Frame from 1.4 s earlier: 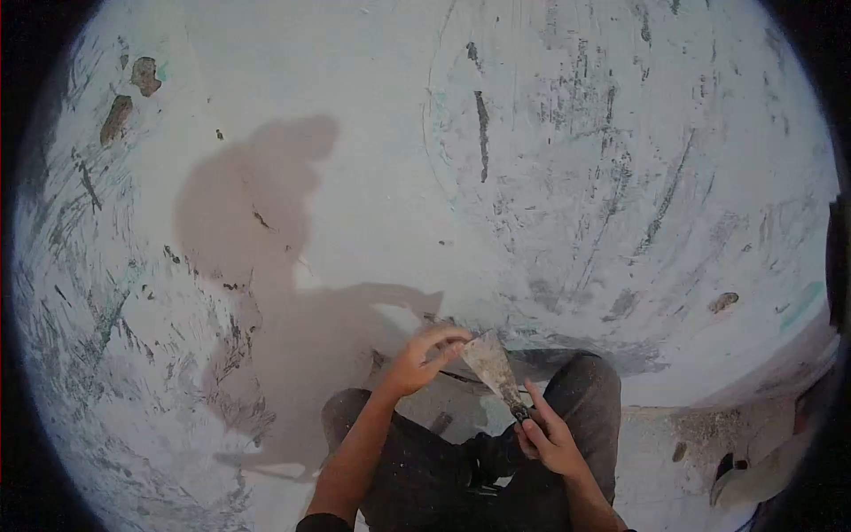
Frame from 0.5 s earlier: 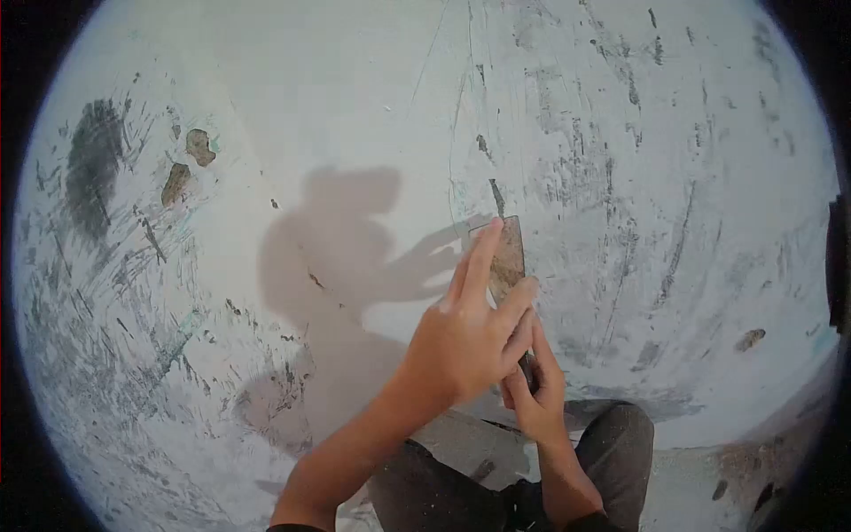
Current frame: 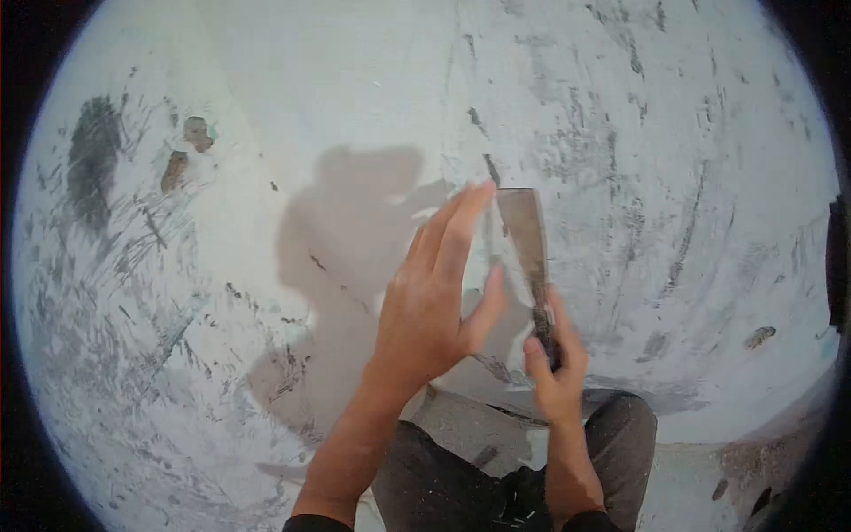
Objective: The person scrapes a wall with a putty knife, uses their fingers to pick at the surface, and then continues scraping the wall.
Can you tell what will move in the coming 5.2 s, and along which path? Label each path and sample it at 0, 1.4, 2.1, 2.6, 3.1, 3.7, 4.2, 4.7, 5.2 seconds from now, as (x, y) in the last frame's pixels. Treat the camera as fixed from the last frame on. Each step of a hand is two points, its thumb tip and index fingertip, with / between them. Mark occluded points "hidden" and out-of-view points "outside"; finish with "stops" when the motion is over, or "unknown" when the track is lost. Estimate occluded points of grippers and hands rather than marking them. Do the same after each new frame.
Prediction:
metal putty knife with black handle: (532, 261) (569, 257) (573, 257) (562, 260) (558, 262) (582, 260) (584, 259) (583, 258) (568, 260)
left hand: (494, 276)/(497, 201) (484, 251)/(502, 210) (442, 205)/(452, 186) (433, 197)/(442, 176) (437, 202)/(445, 204) (420, 229)/(427, 203) (445, 225)/(449, 203) (443, 206)/(450, 193) (497, 225)/(506, 214)
right hand: (530, 341)/(546, 294) (562, 338)/(577, 287) (562, 339)/(581, 289) (551, 340)/(570, 291) (540, 337)/(563, 292) (555, 339)/(576, 293) (559, 339)/(582, 292) (557, 339)/(580, 291) (549, 342)/(571, 294)

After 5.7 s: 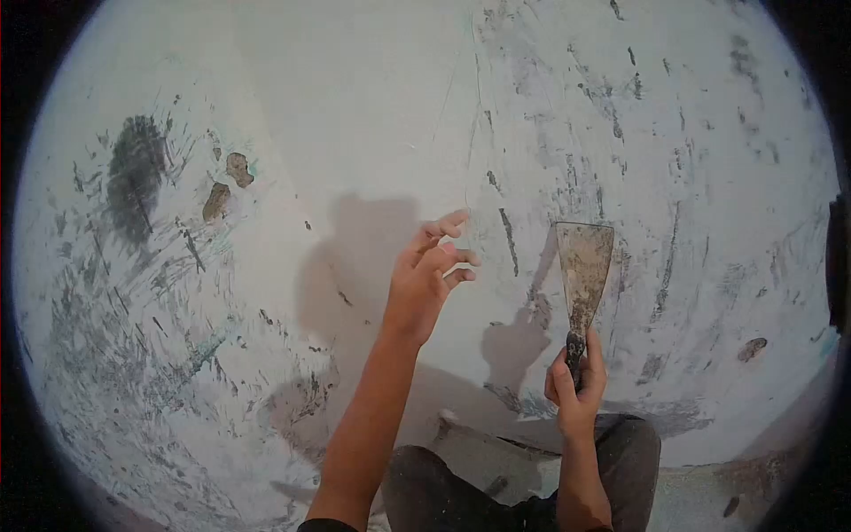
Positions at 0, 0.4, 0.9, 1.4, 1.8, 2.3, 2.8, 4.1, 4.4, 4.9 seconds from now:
metal putty knife with black handle: (582, 291) (584, 292) (570, 295) (553, 295) (544, 299) (544, 298) (533, 299) (565, 293) stops
left hand: (451, 247)/(456, 235) (437, 237)/(447, 224) (431, 228)/(443, 217) (425, 237)/(442, 224) (423, 236)/(444, 225) (421, 235)/(441, 222) (419, 237)/(438, 225) (447, 237)/(469, 214) stops
right hand: (561, 361)/(580, 322) (562, 362)/(581, 322) (550, 365)/(569, 325) (534, 364)/(557, 324) (525, 366)/(547, 327) (525, 366)/(547, 327) (516, 367)/(542, 328) (543, 368)/(567, 325) stops

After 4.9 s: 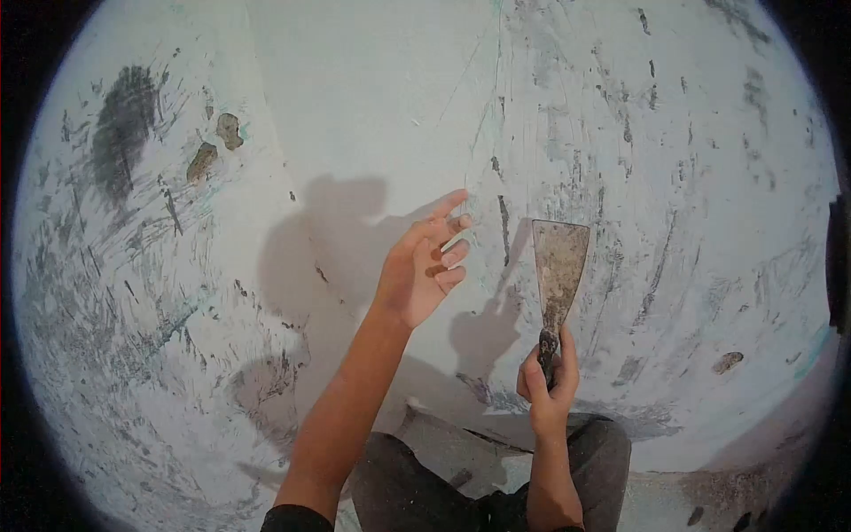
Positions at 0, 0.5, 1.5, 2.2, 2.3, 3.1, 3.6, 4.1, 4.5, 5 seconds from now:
metal putty knife with black handle: (557, 289) (551, 288) (490, 278) (437, 258) (438, 257) (430, 238) (439, 244) (443, 272) (487, 314) (526, 340)
left hand: (442, 221)/(463, 198) (449, 223)/(464, 197) (451, 268)/(445, 212) (438, 221)/(450, 223) (434, 219)/(445, 222) (430, 203)/(433, 213) (434, 210)/(443, 213) (433, 238)/(443, 245) (436, 311)/(429, 280) (503, 359)/(500, 309)
right hand: (532, 360)/(556, 320) (526, 360)/(551, 319) (463, 323)/(456, 301) (428, 312)/(446, 282) (429, 309)/(441, 283) (419, 274)/(399, 293) (437, 278)/(425, 305) (447, 314)/(435, 340) (510, 358)/(514, 331) (527, 388)/(552, 352)

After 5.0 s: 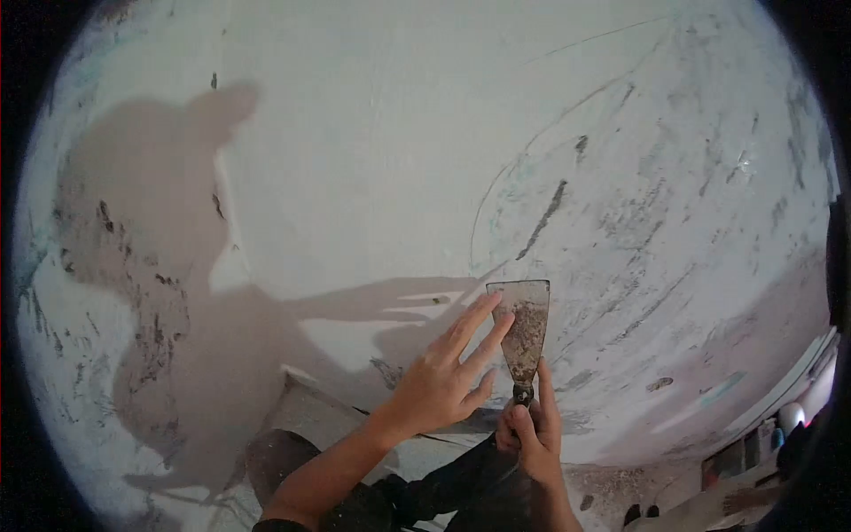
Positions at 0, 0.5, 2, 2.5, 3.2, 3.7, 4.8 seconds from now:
metal putty knife with black handle: (523, 352) (511, 348) (508, 339) (503, 338) (504, 345) (502, 335) (514, 325)
left hand: (493, 372)/(511, 315) (477, 361)/(496, 306) (463, 365)/(486, 306) (458, 368)/(485, 310) (458, 372)/(487, 313) (464, 375)/(488, 319) (469, 380)/(500, 326)
right hand: (520, 406)/(535, 364) (504, 401)/(529, 362) (491, 394)/(526, 359) (493, 396)/(519, 360) (496, 392)/(521, 357) (494, 397)/(520, 364) (502, 389)/(530, 351)

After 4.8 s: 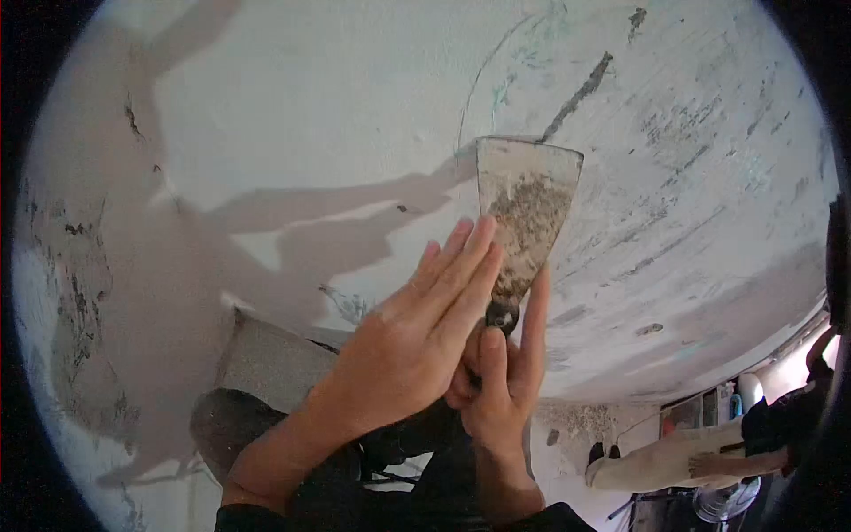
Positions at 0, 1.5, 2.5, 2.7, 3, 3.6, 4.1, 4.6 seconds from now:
metal putty knife with black handle: (517, 249) (498, 270) (505, 261) (511, 261) (501, 265) (498, 240) (470, 333) (554, 361)
left hand: (454, 327)/(503, 249) (429, 316)/(480, 240) (443, 309)/(486, 231) (443, 318)/(488, 236) (441, 323)/(485, 241) (439, 302)/(478, 222) (427, 292)/(434, 215) (459, 306)/(465, 306)
right hand: (499, 339)/(530, 284) (483, 344)/(516, 290) (489, 340)/(529, 288) (490, 349)/(528, 291) (487, 348)/(520, 292) (481, 338)/(518, 285) (479, 393)/(491, 340) (685, 430)/(656, 401)

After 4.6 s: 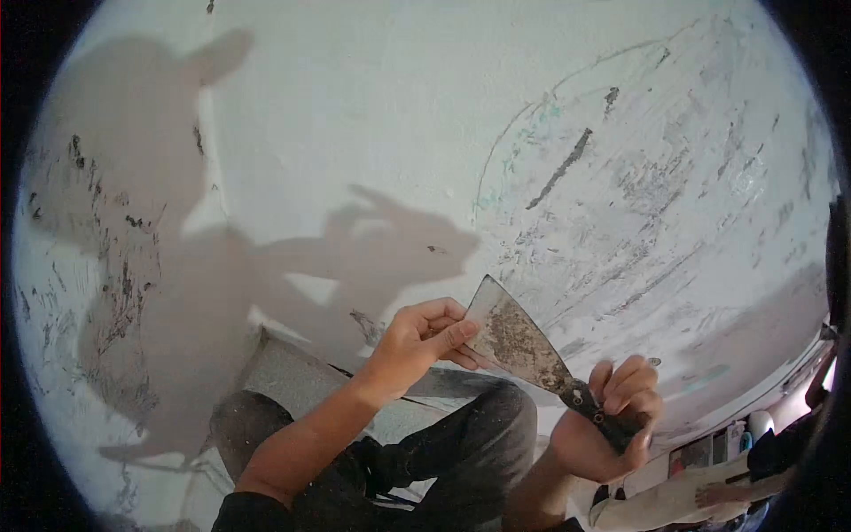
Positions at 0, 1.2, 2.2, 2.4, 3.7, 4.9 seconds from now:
metal putty knife with black handle: (541, 364) (544, 280) (547, 286) (558, 283) (551, 258) (573, 273)
left hand: (470, 323)/(476, 326) (404, 359)/(408, 344) (402, 358)/(406, 344) (403, 358)/(407, 345) (404, 368)/(407, 355) (398, 373)/(402, 357)
right hand: (652, 420)/(626, 397) (699, 375)/(631, 386) (683, 351)/(620, 375) (699, 357)/(634, 384) (694, 314)/(645, 333) (712, 345)/(649, 369)

